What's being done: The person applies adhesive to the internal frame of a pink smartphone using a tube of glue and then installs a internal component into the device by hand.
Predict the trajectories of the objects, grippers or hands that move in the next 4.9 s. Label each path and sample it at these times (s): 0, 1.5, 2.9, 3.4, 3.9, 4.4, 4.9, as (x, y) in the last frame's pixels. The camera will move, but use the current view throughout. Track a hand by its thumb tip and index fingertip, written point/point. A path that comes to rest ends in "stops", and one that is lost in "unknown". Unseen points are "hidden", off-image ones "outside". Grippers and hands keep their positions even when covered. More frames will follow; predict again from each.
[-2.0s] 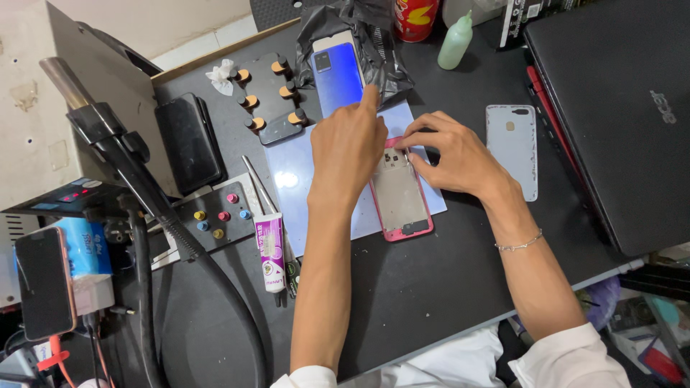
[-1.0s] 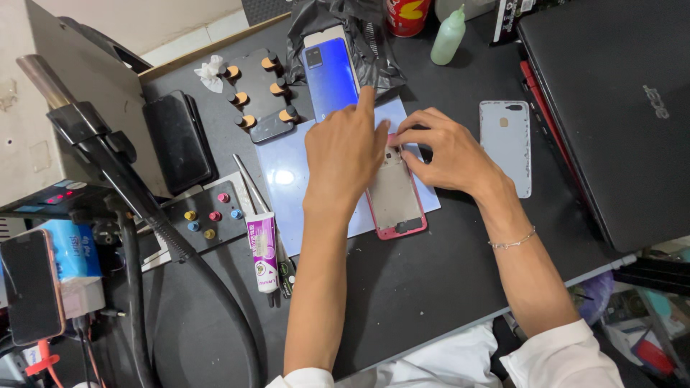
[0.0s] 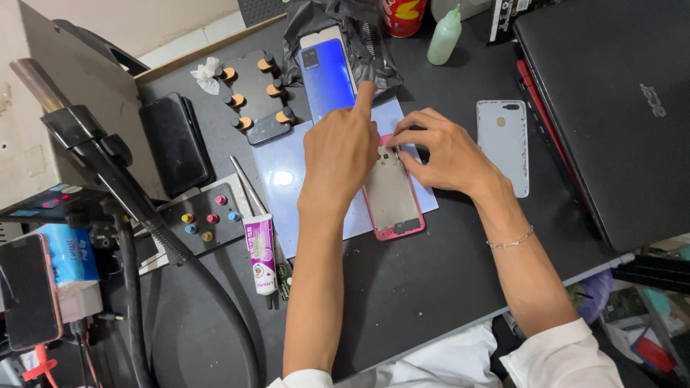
small black precision screwdriver: hidden (271, 166) (292, 164) (294, 164) (294, 165) (300, 165) (302, 165)
left hand: (366, 124)/(367, 93) (263, 168)/(264, 158) (287, 171)/(289, 159) (287, 168)/(291, 156) (290, 175)/(297, 160) (295, 174)/(302, 160) (298, 176)/(304, 160)
right hand: (404, 154)/(390, 144) (353, 167)/(341, 149) (356, 175)/(340, 166) (354, 175)/(341, 166) (346, 182)/(343, 167) (343, 181)/(345, 169) (344, 179)/(345, 173)

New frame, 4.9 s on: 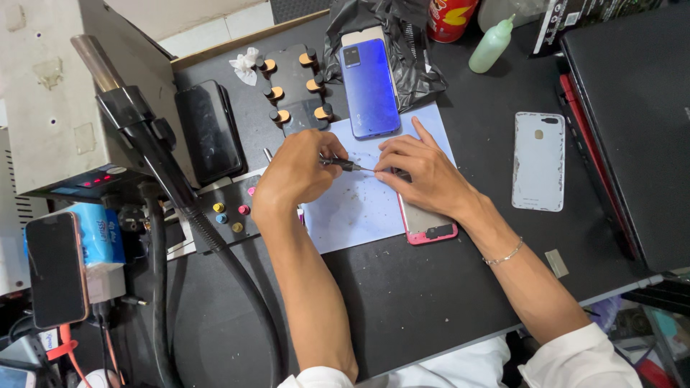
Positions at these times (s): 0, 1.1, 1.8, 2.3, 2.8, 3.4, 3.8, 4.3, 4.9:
small black precision screwdriver: (339, 163) (364, 124) (385, 124) (396, 128) (394, 134) hidden hidden hidden hidden
left hand: (334, 173)/(341, 158) (388, 128)/(368, 124) (407, 131)/(389, 126) (409, 134)/(400, 126) (390, 138)/(392, 122) (404, 133)/(409, 95) (392, 133)/(398, 92) (399, 129)/(414, 95) (403, 116)/(386, 101)
right hand: (380, 179)/(381, 174) (415, 159)/(420, 145) (421, 160)/(427, 143) (420, 161)/(426, 143) (423, 160)/(422, 148) (427, 159)/(419, 149) (425, 160)/(428, 141) (430, 169)/(425, 145) (439, 217)/(420, 144)

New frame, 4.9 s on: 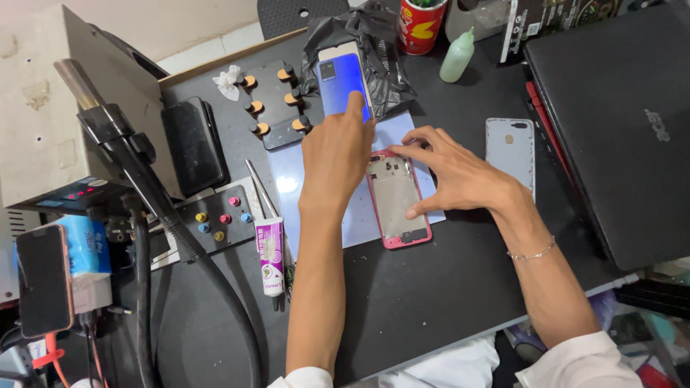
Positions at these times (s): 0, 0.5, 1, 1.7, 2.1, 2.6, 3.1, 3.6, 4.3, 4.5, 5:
small black precision screwdriver: hidden hidden hidden hidden hidden hidden hidden hidden hidden (350, 138) (304, 152)
left hand: (372, 124)/(356, 110) (368, 128)/(355, 115) (365, 132)/(354, 117) (372, 121)/(363, 104) (378, 110)/(361, 101) (369, 120)/(354, 104) (373, 122)/(361, 90) (377, 139)/(384, 91) (364, 131)/(363, 86) (361, 133)/(350, 104) (306, 159)/(301, 148)
right hand: (414, 219)/(392, 150) (424, 243)/(390, 158) (425, 255)/(386, 160) (405, 200)/(397, 147) (405, 186)/(398, 148) (405, 187)/(399, 148) (404, 187)/(397, 148) (405, 186)/(397, 149) (405, 187)/(398, 149) (405, 188)/(398, 151) (391, 187)/(381, 154)

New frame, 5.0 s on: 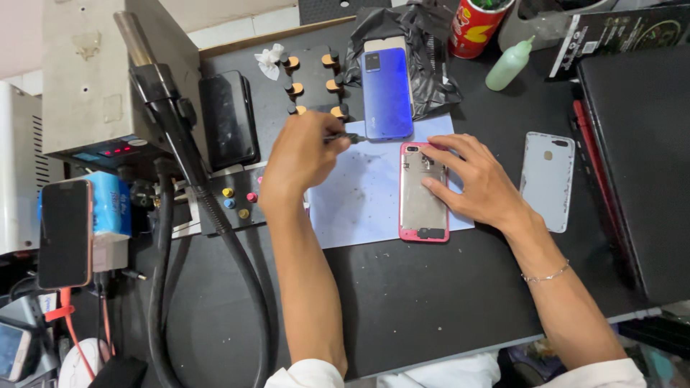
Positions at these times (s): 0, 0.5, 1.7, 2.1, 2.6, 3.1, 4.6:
small black precision screwdriver: (344, 137) (317, 153) (329, 153) (377, 156) (390, 157) (390, 157) (413, 117)
left hand: (345, 144)/(340, 133) (318, 162)/(316, 149) (327, 163)/(327, 144) (369, 166)/(376, 144) (380, 167)/(390, 146) (379, 167)/(389, 145) (438, 126)/(413, 120)
right hand: (426, 184)/(421, 149) (416, 186)/(412, 149) (420, 182)/(422, 160) (426, 175)/(431, 165) (428, 177)/(433, 165) (431, 173)/(436, 166) (443, 165)/(446, 150)

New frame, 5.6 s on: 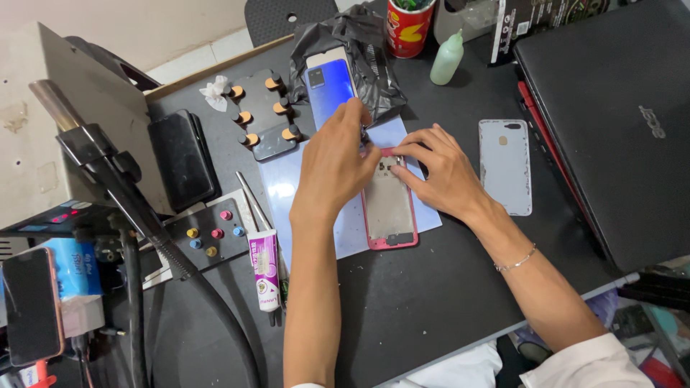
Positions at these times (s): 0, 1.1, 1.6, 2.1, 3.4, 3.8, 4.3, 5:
small black precision screwdriver: (364, 137) hidden hidden hidden hidden hidden hidden (278, 183)
left hand: (373, 140)/(362, 119) (372, 128)/(358, 112) (370, 132)/(361, 110) (371, 131)/(363, 111) (368, 132)/(366, 110) (367, 133)/(353, 104) (363, 141)/(357, 102) (279, 189)/(279, 176)
right hand: (396, 170)/(396, 155) (394, 170)/(396, 152) (394, 170)/(394, 153) (394, 170)/(396, 153) (395, 171)/(394, 153) (396, 171)/(393, 154) (396, 170)/(394, 154) (382, 179)/(371, 163)

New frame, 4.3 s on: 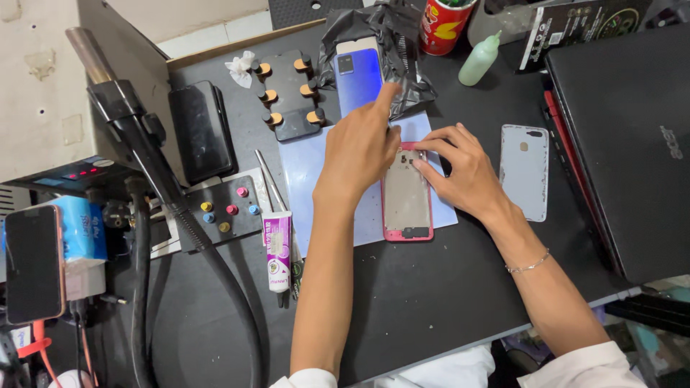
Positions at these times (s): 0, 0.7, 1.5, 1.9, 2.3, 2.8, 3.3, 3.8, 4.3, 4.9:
small black precision screwdriver: hidden (300, 163) (305, 164) (294, 162) (300, 164) (308, 162) (318, 163) (337, 160) (351, 149) (387, 124)
left hand: (393, 130)/(393, 90) (301, 169)/(302, 156) (303, 171)/(301, 158) (293, 169)/(290, 157) (298, 172)/(296, 159) (306, 170)/(307, 157) (314, 174)/(319, 156) (329, 171)/(339, 154) (361, 153)/(353, 145) (409, 132)/(387, 127)
right hand: (418, 164)/(418, 148) (404, 171)/(396, 154) (366, 185)/(351, 164) (365, 184)/(355, 164) (367, 183)/(359, 161) (371, 178)/(363, 161) (373, 179)/(370, 167) (378, 180)/(376, 174) (392, 164)/(391, 156) (433, 156)/(429, 134)

